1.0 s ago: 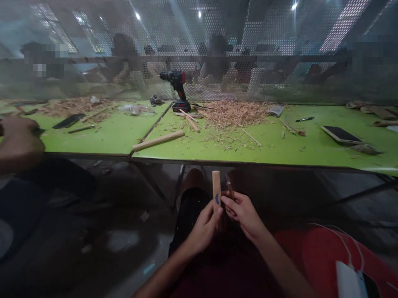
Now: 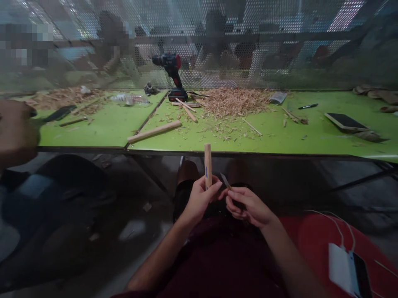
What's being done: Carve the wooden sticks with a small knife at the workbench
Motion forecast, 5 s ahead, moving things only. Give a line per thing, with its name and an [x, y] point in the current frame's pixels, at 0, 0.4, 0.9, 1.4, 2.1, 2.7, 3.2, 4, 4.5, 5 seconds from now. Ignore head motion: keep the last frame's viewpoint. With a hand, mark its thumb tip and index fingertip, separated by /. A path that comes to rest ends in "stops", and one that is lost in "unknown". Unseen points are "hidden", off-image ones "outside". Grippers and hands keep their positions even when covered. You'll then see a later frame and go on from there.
short wooden stick with blue marks: [208, 171] [207, 177] [210, 178] [212, 178] [223, 196] [217, 184] [213, 181] [218, 185] [214, 182] [205, 179]
small yellow-handled carving knife: [228, 188] [237, 188] [243, 190] [243, 186] [247, 168] [227, 184] [230, 191] [228, 190] [225, 193] [223, 194]
left hand: [223, 181]/[219, 184] [217, 183]/[214, 180] [215, 181]/[216, 188] [217, 183]/[219, 178] [224, 191]/[228, 194] [222, 188]/[224, 185] [217, 184]/[220, 180] [219, 191]/[223, 182] [223, 192]/[218, 182] [215, 184]/[208, 178]
right hand: [227, 191]/[224, 199] [233, 191]/[229, 196] [231, 191]/[226, 194] [232, 186]/[230, 184] [235, 172]/[237, 180] [232, 190]/[222, 185] [238, 197]/[231, 192] [234, 197]/[227, 191] stops

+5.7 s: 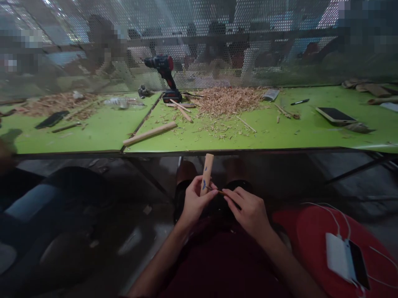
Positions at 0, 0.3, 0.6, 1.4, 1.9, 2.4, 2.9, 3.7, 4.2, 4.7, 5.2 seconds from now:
short wooden stick with blue marks: [206, 180] [200, 176] [188, 175] [215, 185] [216, 178] [214, 179] [212, 178] [213, 178] stops
small yellow-handled carving knife: [216, 190] [220, 191] [228, 189] [222, 186] [224, 188] [218, 191] [216, 191] [215, 193] [216, 192] [216, 189] [217, 187]
left hand: [219, 191]/[211, 179] [212, 184]/[205, 176] [198, 176]/[194, 173] [213, 188]/[215, 175] [216, 190]/[217, 179] [222, 192]/[219, 191] [220, 192]/[216, 194] [221, 192]/[217, 194] [222, 191]/[218, 195] [222, 189]/[217, 194] [224, 187]/[218, 194]

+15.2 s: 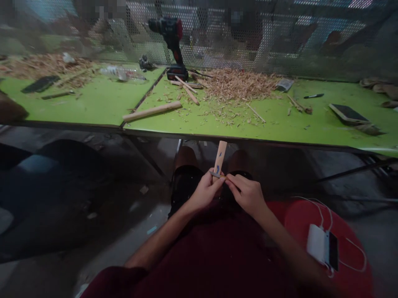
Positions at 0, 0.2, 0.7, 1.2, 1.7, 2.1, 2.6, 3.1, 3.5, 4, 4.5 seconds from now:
small yellow-handled carving knife: [221, 176] [221, 179] [225, 173] [221, 178] [222, 177] [222, 174] [229, 164] [226, 168] [229, 168] [301, 117] [232, 169]
left hand: [228, 177]/[223, 177] [230, 180]/[219, 177] [225, 174]/[220, 177] [228, 179]/[218, 179] [228, 179]/[219, 180] [227, 176]/[219, 179] [225, 170]/[215, 178] [222, 169]/[216, 178] [222, 173]/[214, 183] [217, 183]/[208, 195] [226, 185]/[226, 179]
right hand: [228, 181]/[225, 177] [228, 182]/[224, 177] [229, 178]/[227, 173] [230, 183]/[225, 178] [231, 182]/[228, 177] [232, 179]/[229, 174] [235, 173]/[235, 166] [234, 172]/[231, 167] [240, 171]/[237, 165] [302, 134]/[291, 129] [239, 176]/[234, 169]

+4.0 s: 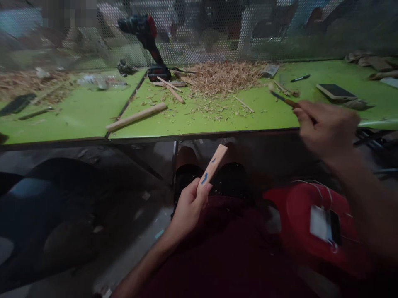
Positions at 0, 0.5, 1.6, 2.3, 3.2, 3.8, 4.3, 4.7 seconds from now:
short wooden stick with blue marks: [210, 171] [215, 165] [217, 175] [214, 170] [212, 170] [213, 171] [215, 170] [211, 172]
small yellow-handled carving knife: [287, 101] [224, 163] [236, 167] [240, 165] [235, 170] stops
left hand: [210, 180]/[204, 193] [219, 180]/[219, 174] [220, 177]/[223, 177] [218, 169]/[224, 165] [215, 166]/[221, 163] [216, 171]/[222, 164] [218, 171]/[223, 166] [215, 168]/[220, 166]
right hand: [289, 118]/[279, 114] [231, 170]/[226, 163] [233, 168]/[231, 174] [236, 167]/[233, 169] [228, 173]/[227, 175] stops

